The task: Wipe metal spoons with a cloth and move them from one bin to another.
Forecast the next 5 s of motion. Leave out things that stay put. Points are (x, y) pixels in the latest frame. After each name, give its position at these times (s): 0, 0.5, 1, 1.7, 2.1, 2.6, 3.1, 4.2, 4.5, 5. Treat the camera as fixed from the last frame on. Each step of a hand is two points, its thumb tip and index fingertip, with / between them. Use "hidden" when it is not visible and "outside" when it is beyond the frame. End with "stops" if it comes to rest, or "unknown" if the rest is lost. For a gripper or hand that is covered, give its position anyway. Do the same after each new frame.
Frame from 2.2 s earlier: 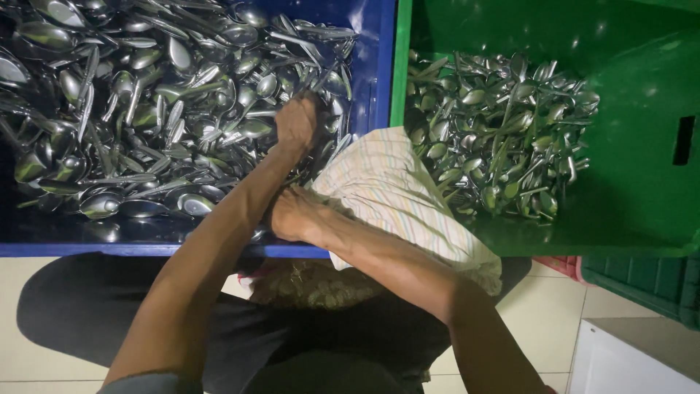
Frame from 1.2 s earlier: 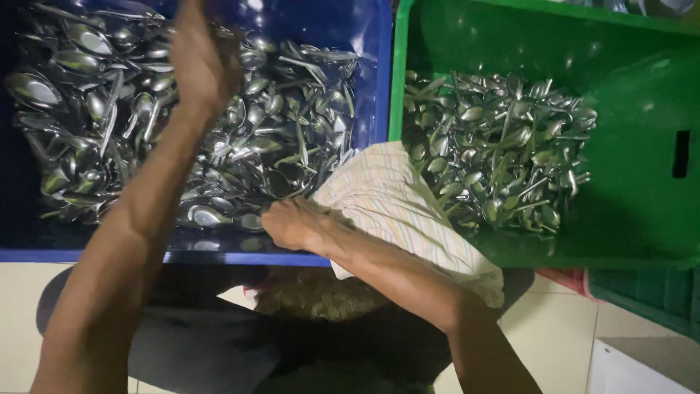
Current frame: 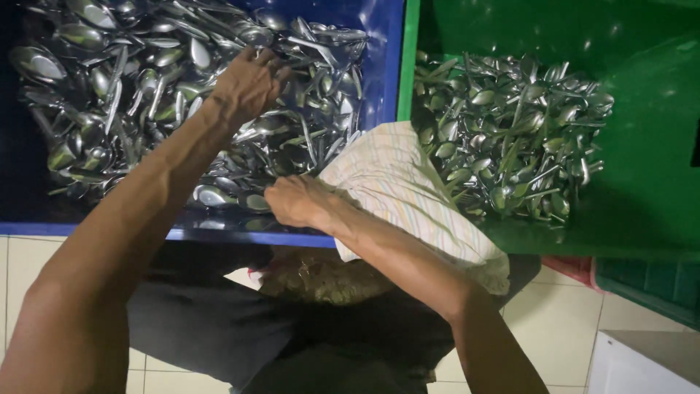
striped white cloth: (405, 197) (401, 196) (414, 203) (394, 197) (382, 188) (378, 193) (393, 194) (394, 193) (393, 188) (402, 193)
handful of metal spoons: hidden (298, 78) (203, 96) (219, 108) (203, 103) (236, 103) (236, 111) (316, 16) (297, 22) (220, 84)
left hand: (278, 84)/(277, 71) (312, 85)/(308, 78) (209, 89)/(206, 94) (225, 102)/(228, 109) (203, 96)/(202, 99) (231, 85)/(231, 102) (236, 88)/(238, 102) (336, 171)/(332, 138) (332, 163)/(334, 142) (221, 88)/(262, 80)
right hand: (287, 201)/(290, 210) (271, 198)/(278, 205) (296, 116)/(288, 95) (302, 76)/(291, 65) (376, 58)/(366, 54) (281, 106)/(270, 91) (289, 144)/(295, 154) (320, 51)/(317, 44) (308, 58)/(328, 52) (272, 134)/(276, 140)

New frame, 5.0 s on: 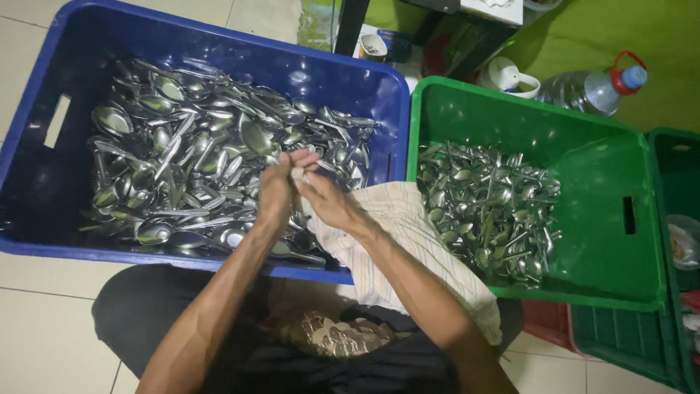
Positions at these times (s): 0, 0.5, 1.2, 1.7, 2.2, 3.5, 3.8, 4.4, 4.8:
striped white cloth: (402, 241) (376, 225) (394, 234) (382, 232) (400, 240) (398, 236) (403, 237) (403, 236) (398, 235)
handful of metal spoons: (269, 149) (291, 135) (307, 139) (293, 131) (312, 169) (315, 164) (319, 172) (335, 152) (328, 161)
left hand: (275, 150)/(302, 148) (301, 151)/(317, 161) (320, 160)/(316, 159) (301, 153)/(307, 148) (310, 174)/(321, 188) (307, 177)/(312, 187) (311, 185)/(310, 193) (324, 195)/(334, 201) (327, 201)/(333, 181)
right hand: (300, 189)/(300, 195) (349, 144)/(344, 119) (335, 181)/(346, 164) (340, 166)/(339, 158) (325, 157)/(325, 148) (334, 140)/(327, 129) (335, 140)/(330, 142) (334, 143)/(331, 148) (348, 136)/(350, 120)

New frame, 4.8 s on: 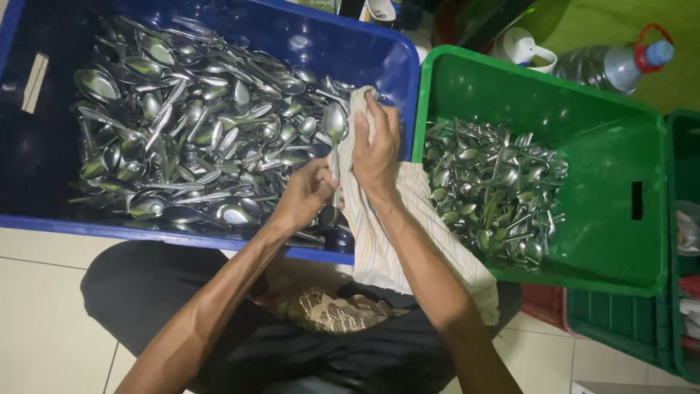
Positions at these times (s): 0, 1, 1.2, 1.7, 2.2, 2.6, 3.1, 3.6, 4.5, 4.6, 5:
handful of metal spoons: (335, 142) (323, 126) (310, 130) (277, 155) (244, 125) (280, 144) (268, 148) (252, 109) (307, 149) (313, 141) (309, 130)
left hand: (332, 185)/(339, 164) (327, 176)/(322, 152) (309, 139)/(297, 130) (242, 107)/(274, 115) (227, 96)/(251, 100) (263, 114)/(287, 117) (248, 104)/(280, 121) (264, 123)/(285, 126) (302, 159)/(308, 158) (304, 162)/(312, 159) (308, 148)/(302, 138)
right hand: (358, 116)/(360, 98) (308, 139)/(317, 132) (315, 150)/(313, 152) (286, 188)/(287, 192) (314, 153)/(309, 150) (281, 178)/(275, 171) (282, 181)/(278, 176) (288, 167)/(280, 160) (316, 131)/(307, 119) (332, 115)/(324, 105) (315, 139)/(315, 131)

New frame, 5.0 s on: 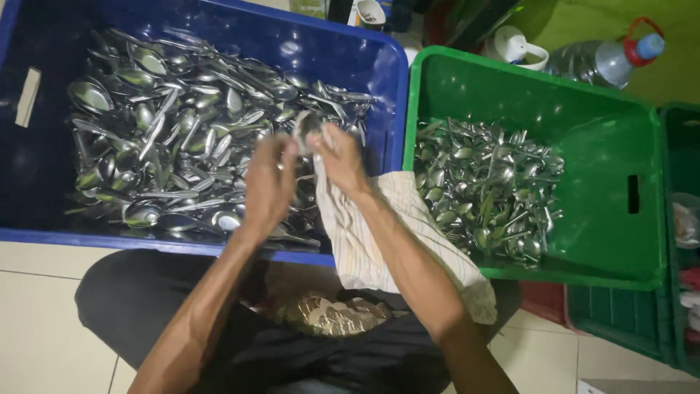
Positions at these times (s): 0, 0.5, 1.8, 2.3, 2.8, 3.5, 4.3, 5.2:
striped white cloth: (396, 228) (394, 231) (404, 240) (391, 239) (391, 242) (391, 233) stops
handful of metal spoons: (304, 134) (288, 151) (386, 138) hidden hidden hidden hidden hidden
handful of metal spoons: hidden hidden hidden (97, 112) (93, 121) (285, 177) (290, 184) (291, 173)
left hand: (302, 152)/(297, 142) (295, 138)/(308, 139) (352, 146)/(348, 129) (82, 117)/(84, 126) (95, 137)/(91, 139) (274, 188)/(285, 208) (280, 192)/(285, 213) (286, 198)/(297, 201)
right hand: (310, 142)/(310, 134) (299, 154)/(295, 154) (329, 160)/(332, 167) (301, 199)/(306, 193) (302, 193)/(305, 190) (302, 169)/(297, 165) (302, 168)/(306, 166) (313, 156)/(308, 147)

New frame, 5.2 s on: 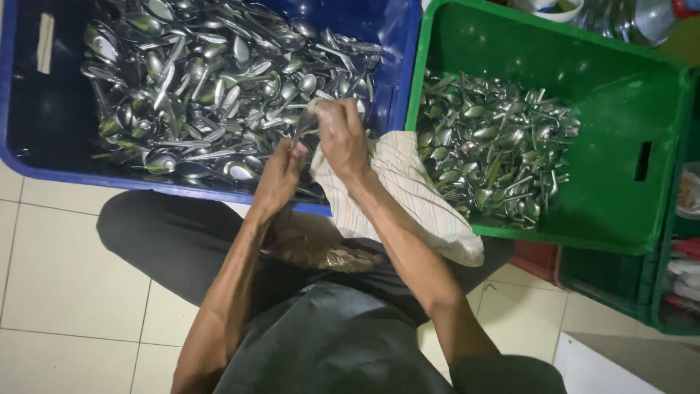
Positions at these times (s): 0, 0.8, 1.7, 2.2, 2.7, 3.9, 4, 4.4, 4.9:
handful of metal spoons: (303, 129) (303, 134) (314, 130) (299, 124) (304, 130) (310, 124) (310, 122) (306, 131) (290, 122)
left hand: (298, 154)/(309, 157) (299, 151)/(303, 156) (312, 118)/(311, 115) (284, 100)/(306, 96) (292, 97)/(315, 92) (297, 104)/(328, 103) (302, 100)/(320, 104) (276, 96)/(299, 97) (283, 120)/(279, 116)
right hand: (324, 112)/(320, 103) (308, 120)/(300, 113) (318, 122)/(319, 128) (303, 131)/(297, 127) (330, 142)/(329, 139) (310, 132)/(310, 128) (311, 121)/(310, 114) (315, 173)/(313, 163) (300, 140)/(296, 115)

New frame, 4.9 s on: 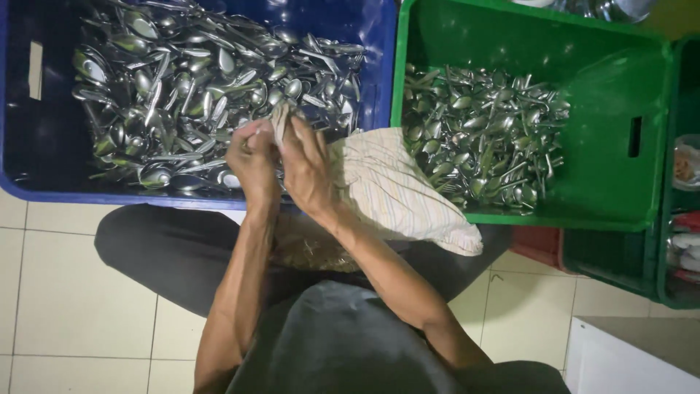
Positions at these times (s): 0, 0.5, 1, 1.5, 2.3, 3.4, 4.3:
striped white cloth: (388, 188) (392, 193) (389, 186) (389, 190) (395, 194) (402, 191) (387, 188)
handful of metal spoons: (273, 129) (275, 121) (302, 132) (304, 124) (316, 88) hidden hidden
handful of metal spoons: hidden hidden hidden hidden hidden (119, 27) (293, 141)
left hand: (266, 128)/(263, 124) (279, 127)/(256, 102) (302, 152)/(310, 131) (294, 132)/(301, 112) (287, 76)/(316, 63) (106, 18)/(128, 29) (290, 150)/(293, 162)
right hand: (283, 146)/(277, 122) (305, 161)/(302, 153) (311, 119)/(304, 113) (308, 141)/(309, 150) (296, 178)/(302, 182) (296, 179)/(306, 179) (302, 120)/(301, 114)

